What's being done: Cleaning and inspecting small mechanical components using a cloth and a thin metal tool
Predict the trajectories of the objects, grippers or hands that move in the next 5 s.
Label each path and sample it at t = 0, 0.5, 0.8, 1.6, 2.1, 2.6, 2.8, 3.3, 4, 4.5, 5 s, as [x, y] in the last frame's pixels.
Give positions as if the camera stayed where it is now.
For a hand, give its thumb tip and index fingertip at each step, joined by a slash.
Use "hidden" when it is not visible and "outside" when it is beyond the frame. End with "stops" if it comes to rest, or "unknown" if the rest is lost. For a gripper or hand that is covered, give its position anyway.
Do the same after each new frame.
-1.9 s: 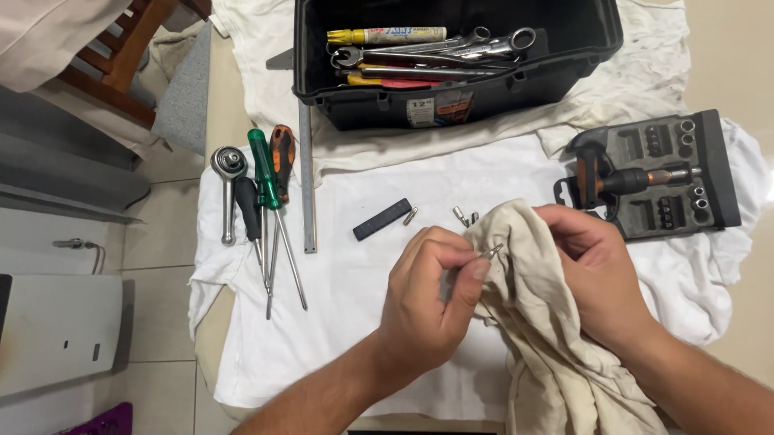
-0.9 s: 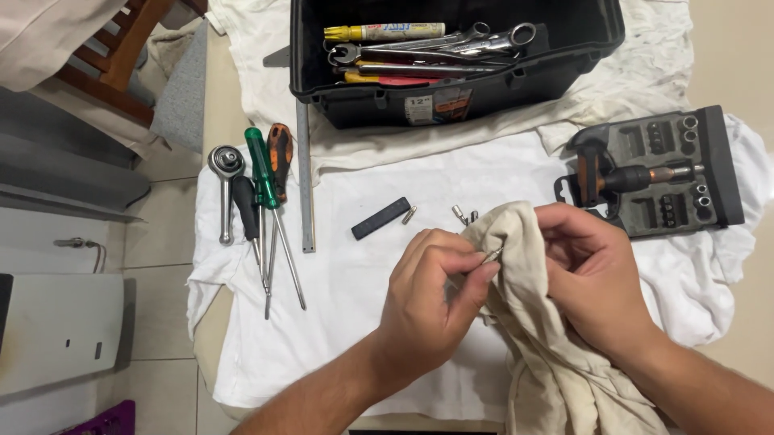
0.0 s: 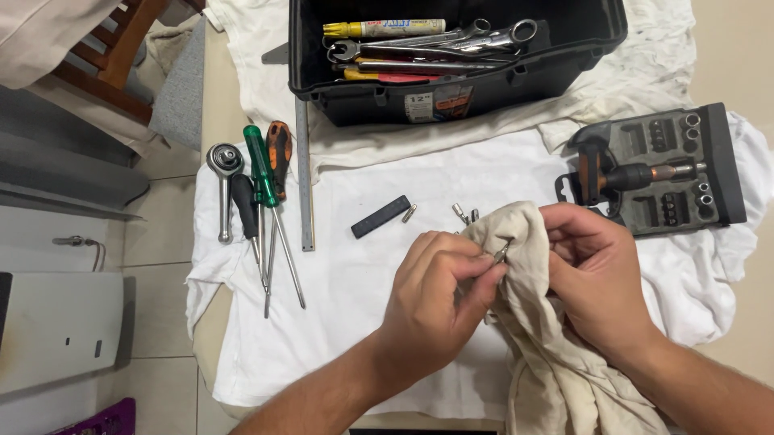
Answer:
small metal screwdriver bit: [501, 255] [509, 260] [499, 255] [501, 259] [502, 261] [503, 262] [505, 258] [483, 252] [491, 262] hidden hidden
beige cleaning cloth: [549, 326] [553, 325] [553, 321] [547, 333] [548, 334] [547, 335] [547, 335] [549, 323] [547, 334] [542, 354] [538, 361]
left hand: [499, 271]/[481, 265] [507, 276]/[488, 274] [498, 270]/[477, 267] [502, 276]/[480, 273] [504, 278]/[485, 276] [503, 277]/[487, 277] [505, 275]/[486, 277] [478, 269]/[462, 260] [491, 277]/[471, 268] [485, 260]/[475, 247] [241, 273]/[246, 267]
right hand: [517, 243]/[519, 228] [528, 230]/[533, 223] [531, 226]/[527, 209] [513, 260]/[508, 252] [517, 252]/[513, 255] [520, 245]/[517, 254] [524, 237]/[520, 248] [539, 224]/[535, 239] [534, 255]/[513, 242] [514, 234]/[502, 227] [514, 226]/[522, 196]

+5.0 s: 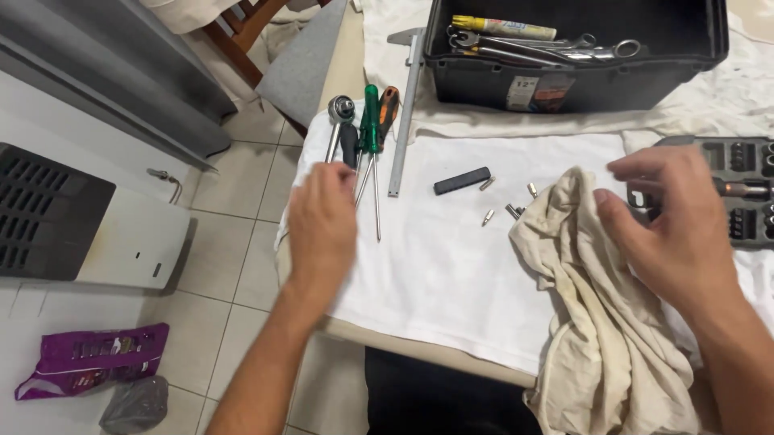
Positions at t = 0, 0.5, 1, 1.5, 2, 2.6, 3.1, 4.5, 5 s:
orange and black handled screwdriver: [379, 147] [379, 147] [379, 147] [390, 125] [390, 126] [379, 145] [382, 139] [596, 176] outside
long green handled screwdriver: [374, 153] [374, 153] [374, 153] [389, 145] [392, 144] [391, 139] [432, 126] stops
left hand: [356, 187]/[358, 185] [357, 180]/[368, 176] [368, 164]/[379, 165] [389, 149]/[377, 147] [378, 150]/[382, 145] [387, 153]/[370, 136] [391, 143]/[377, 125] [580, 224]/[582, 200] [548, 172]/[557, 168]
right hand: [601, 198]/[616, 173] [577, 219]/[574, 206] [568, 226]/[561, 215] [567, 227]/[559, 215] [568, 230]/[560, 219] [563, 231]/[555, 220] [564, 232]/[556, 221] [612, 158]/[610, 155] [760, 151]/outside

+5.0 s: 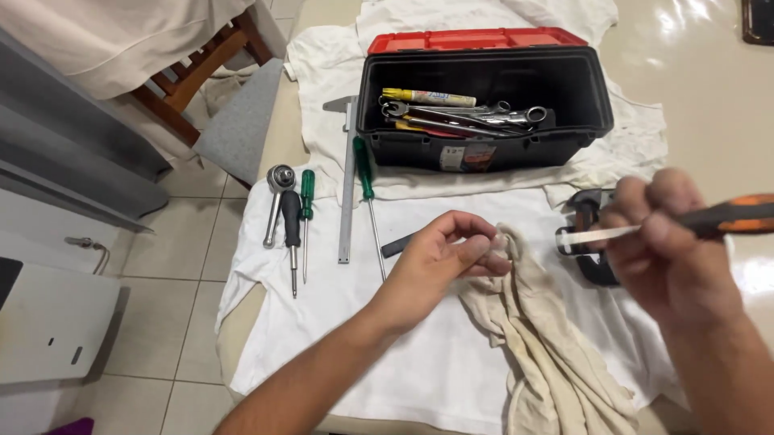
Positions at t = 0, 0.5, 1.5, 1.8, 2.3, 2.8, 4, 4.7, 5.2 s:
orange and black handled screwdriver: [671, 224] [652, 278] [596, 318] [593, 318] [592, 318] [590, 317] [585, 321] [580, 322] [580, 325]
left hand: [486, 244]/[493, 237] [487, 262]/[481, 244] [481, 271]/[478, 260] [482, 273]/[479, 260] [481, 272]/[476, 259] [479, 272]/[471, 264] stops
right hand: [656, 223]/[670, 219] [630, 279]/[649, 274] [644, 343]/[602, 315] [638, 342]/[597, 317] [639, 342]/[596, 317] [631, 338]/[588, 314] [623, 340]/[581, 317] [615, 340]/[572, 318] [617, 345]/[572, 321]

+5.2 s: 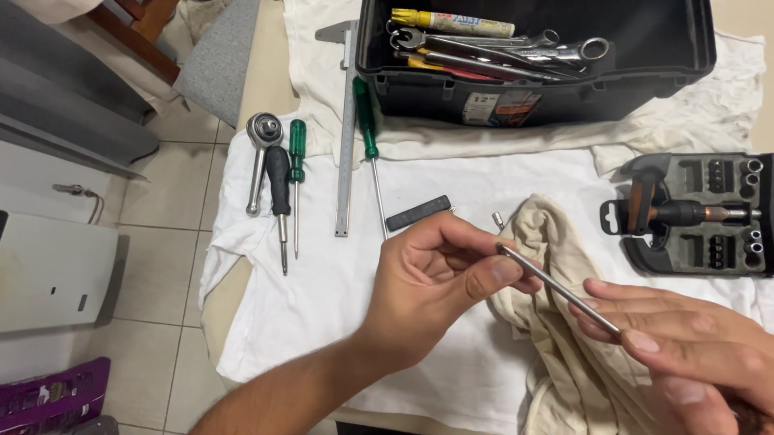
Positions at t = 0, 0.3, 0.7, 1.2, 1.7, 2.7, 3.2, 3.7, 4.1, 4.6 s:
orange and black handled screwdriver: [643, 349] [666, 352] [658, 357] [659, 359] [658, 356] [654, 360] [659, 361] [658, 362] stops
left hand: [511, 273]/[501, 259] [515, 277]/[508, 258] [517, 287]/[502, 261] [520, 287]/[499, 265] [518, 286]/[497, 266] stops
right hand: [691, 378]/[633, 342] [703, 400]/[663, 344] [703, 390]/[677, 364] [714, 400]/[686, 365] [711, 389]/[677, 361] [694, 384]/[667, 365] [711, 394]/[680, 369] [700, 395]/[676, 371] [694, 394]/[671, 374] [689, 399]/[665, 373]

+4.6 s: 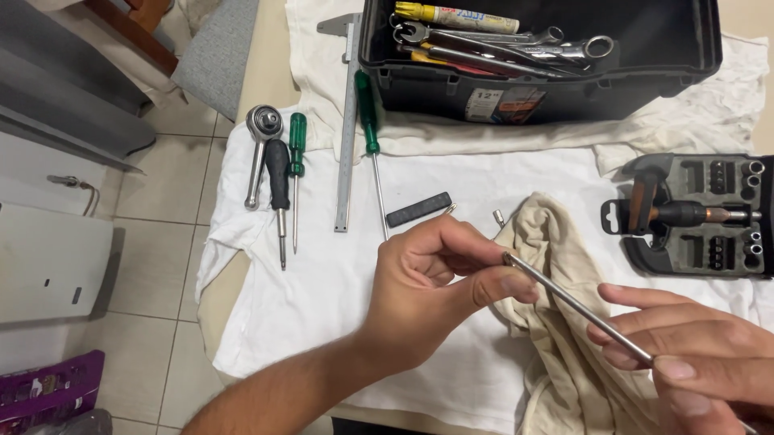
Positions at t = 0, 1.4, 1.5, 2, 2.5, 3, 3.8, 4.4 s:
left hand: [516, 284]/[497, 261] [515, 280]/[514, 264] [514, 276]/[515, 262] [514, 277]/[518, 259] [513, 275]/[513, 261] [513, 275]/[515, 260] [510, 271]/[517, 253] [515, 280]/[508, 258]
right hand: [689, 398]/[665, 371] [701, 408]/[661, 363] [696, 408]/[659, 365] [691, 410]/[658, 366] [689, 406]/[648, 364] [691, 405]/[633, 363] [702, 415]/[659, 368] [693, 416]/[645, 369]

